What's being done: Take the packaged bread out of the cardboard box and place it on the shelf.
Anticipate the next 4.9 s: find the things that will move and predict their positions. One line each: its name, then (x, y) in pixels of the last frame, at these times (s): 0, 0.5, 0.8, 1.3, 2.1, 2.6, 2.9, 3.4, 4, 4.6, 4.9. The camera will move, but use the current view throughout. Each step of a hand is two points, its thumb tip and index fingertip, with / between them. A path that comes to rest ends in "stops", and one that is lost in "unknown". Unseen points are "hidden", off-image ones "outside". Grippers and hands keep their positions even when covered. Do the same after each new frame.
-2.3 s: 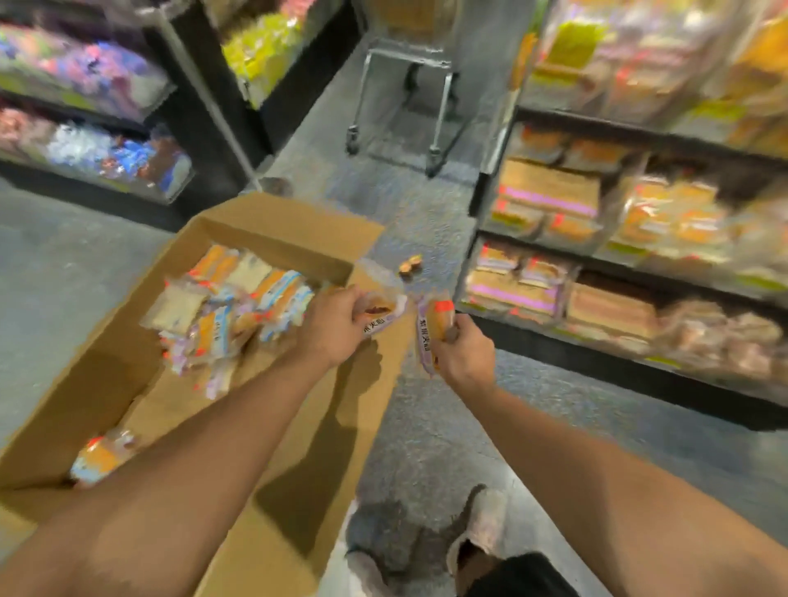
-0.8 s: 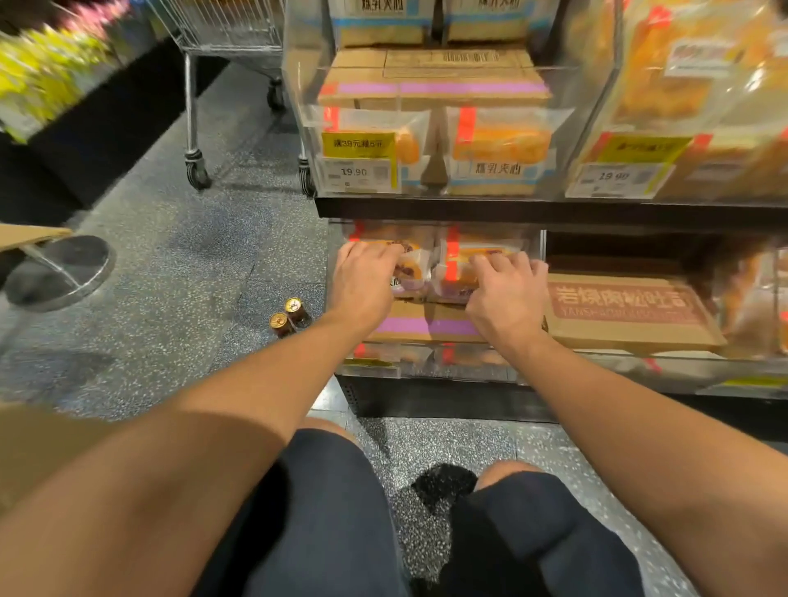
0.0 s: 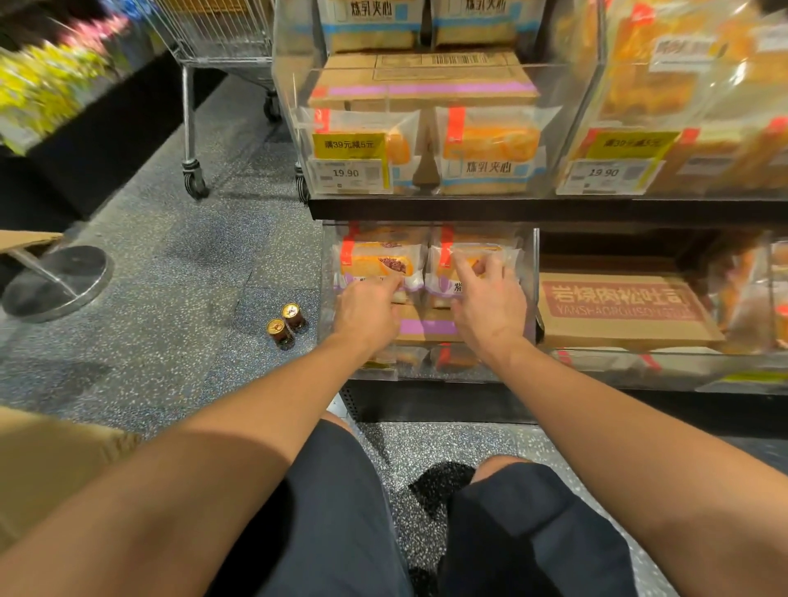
left hand: (395, 306)/(402, 282) (398, 308)/(402, 277) (404, 317)/(403, 288) (56, 427)/(82, 294) unknown
right hand: (462, 296)/(458, 259) (460, 297)/(466, 262) (442, 308)/(466, 282) (138, 397)/(230, 264) unknown

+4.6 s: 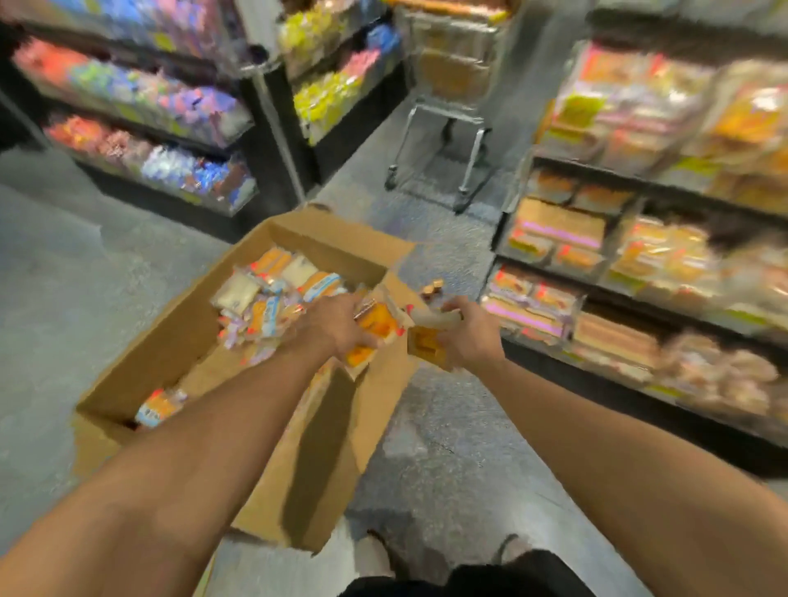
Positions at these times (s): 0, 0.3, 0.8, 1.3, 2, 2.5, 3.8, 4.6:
orange toast bread pack: (376, 327) (574, 343) (732, 340) (666, 333) (605, 323) (607, 309) (604, 305) (600, 302)
orange toast bread pack: (430, 337) (656, 371) outside (720, 367) (632, 329) (636, 318) (640, 318) (645, 320)
left hand: (387, 346)/(365, 321) (593, 359)/(575, 323) (736, 355)/(733, 334) (658, 334)/(663, 324) (597, 320)/(602, 313) (605, 312)/(607, 307) (603, 319)/(598, 306) (592, 325)/(595, 302)
right hand: (444, 334)/(444, 311) (657, 365)/(658, 350) outside (728, 381)/(737, 370) (642, 341)/(647, 332) (648, 327)/(651, 321) (632, 318)/(648, 316) (611, 310)/(616, 307)

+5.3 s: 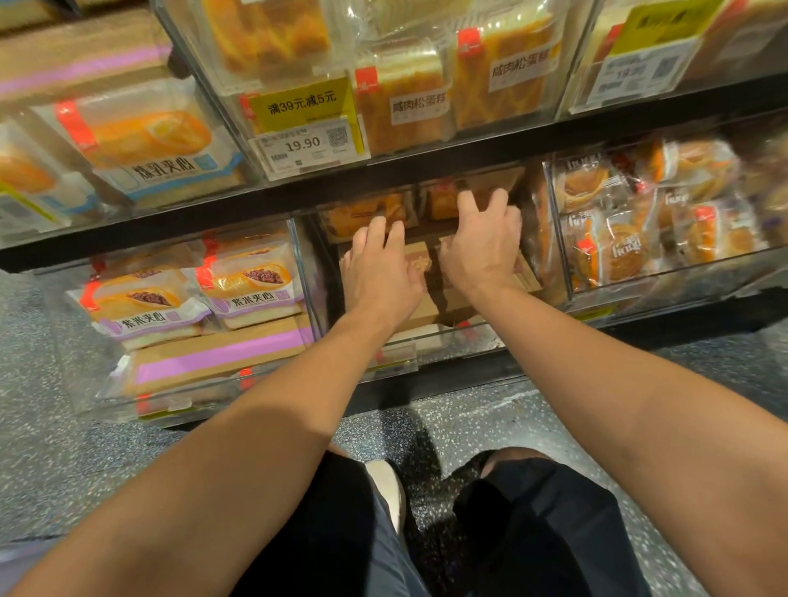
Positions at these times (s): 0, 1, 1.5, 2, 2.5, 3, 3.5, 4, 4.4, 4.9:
left hand: (412, 263)/(397, 217) (415, 272)/(398, 221) (308, 370)/(298, 258) unknown
right hand: (453, 233)/(462, 198) (439, 262)/(453, 198) (505, 380)/(475, 197) unknown

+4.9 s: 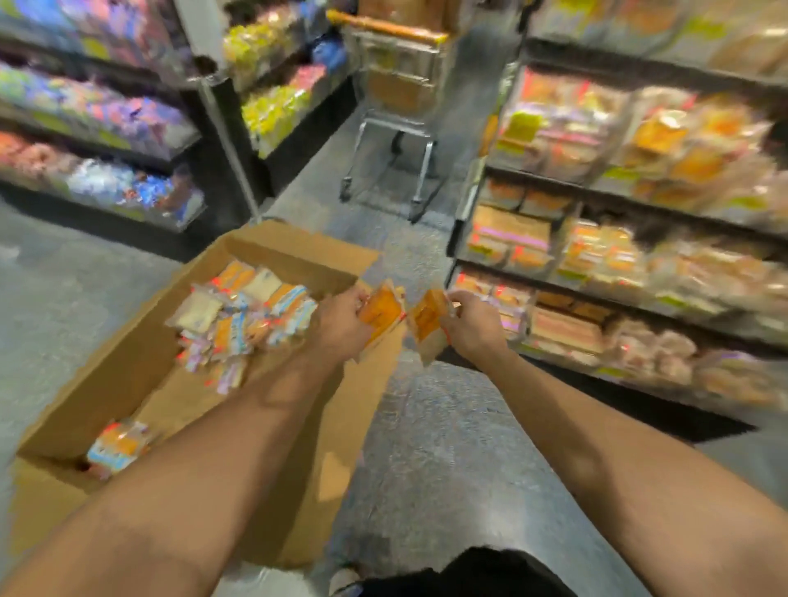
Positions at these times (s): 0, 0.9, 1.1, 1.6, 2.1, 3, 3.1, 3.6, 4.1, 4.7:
orange toast bread pack: (382, 313) (608, 290) (588, 296) (556, 309) (558, 307) (547, 300) stops
orange toast bread pack: (430, 322) (649, 304) (625, 304) (586, 316) stops
left hand: (378, 320)/(373, 304) (594, 296)/(599, 288) (574, 297)/(579, 290) (547, 307)/(552, 301) (548, 306)/(549, 307) (552, 319)/(555, 301) (552, 319)/(555, 301) (556, 320)/(560, 302) (557, 325)/(559, 308) (520, 334)/(499, 310)
right hand: (443, 311)/(444, 305) (656, 314)/(655, 311) (632, 315)/(633, 312) (594, 326)/(595, 317) (593, 320)/(602, 315) (586, 325)/(610, 316) (587, 317)/(607, 311) (572, 325)/(592, 311) (570, 324)/(584, 313) (546, 322)/(534, 306)

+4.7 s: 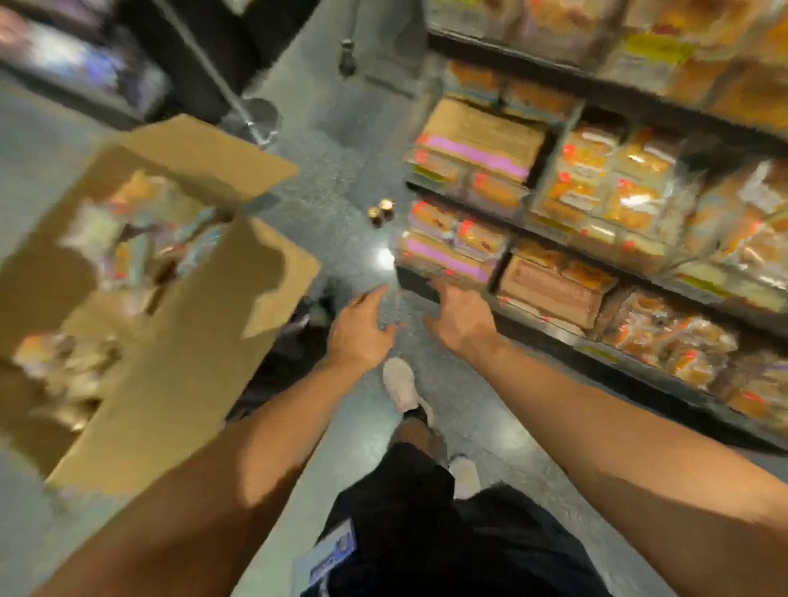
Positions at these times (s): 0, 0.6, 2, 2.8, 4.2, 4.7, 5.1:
wrapped mini burger bun: hidden hidden (122, 405) (100, 393) (591, 365) outside outside
wrapped mini burger bun: hidden hidden (127, 363) (135, 339) (756, 444) outside outside
left hand: (392, 326)/(382, 287) outside (110, 419)/(115, 397) (100, 403)/(86, 386) (579, 409)/(574, 324) outside outside
right hand: (428, 318)/(430, 290) (4, 420)/(6, 385) (126, 361)/(120, 345) (126, 347)/(143, 326) (744, 469)/outside outside outside

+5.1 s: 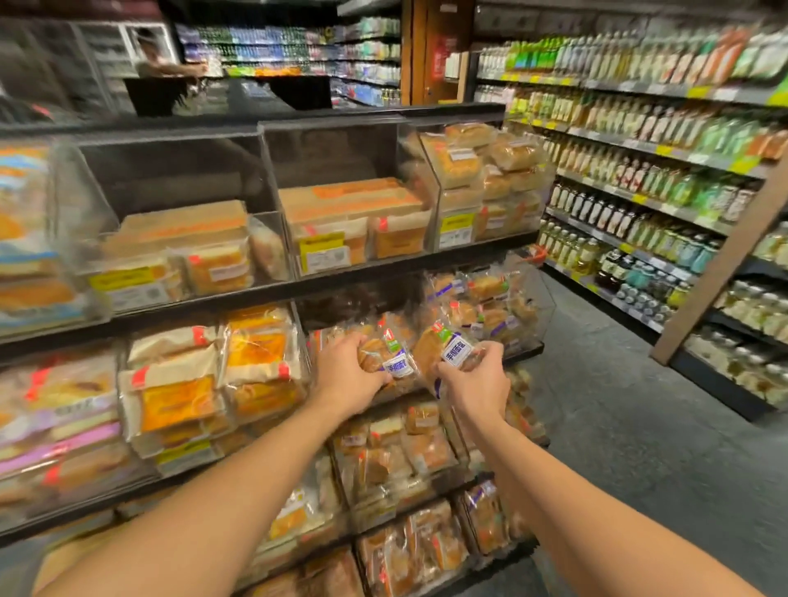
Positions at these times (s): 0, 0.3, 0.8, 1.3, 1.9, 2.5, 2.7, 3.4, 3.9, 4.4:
wrapped mini burger bun: (387, 352) (348, 237) (330, 169) (318, 176) (298, 173) (298, 184) (298, 184) hidden hidden hidden
wrapped mini burger bun: (443, 348) (411, 229) (389, 149) (371, 175) (344, 174) (348, 176) (348, 176) hidden hidden hidden
left hand: (394, 371)/(368, 335) (357, 253)/(323, 224) (329, 179)/(314, 155) (322, 180)/(334, 170) (316, 191)/(319, 173) (317, 231)/(318, 218) (283, 351)/(272, 330) unknown
right hand: (438, 363)/(471, 356) (407, 245)/(441, 237) (386, 155)/(422, 149) (370, 164)/(403, 151) (338, 159)/(366, 170) (348, 233)/(352, 211) (304, 336)/(301, 309) unknown

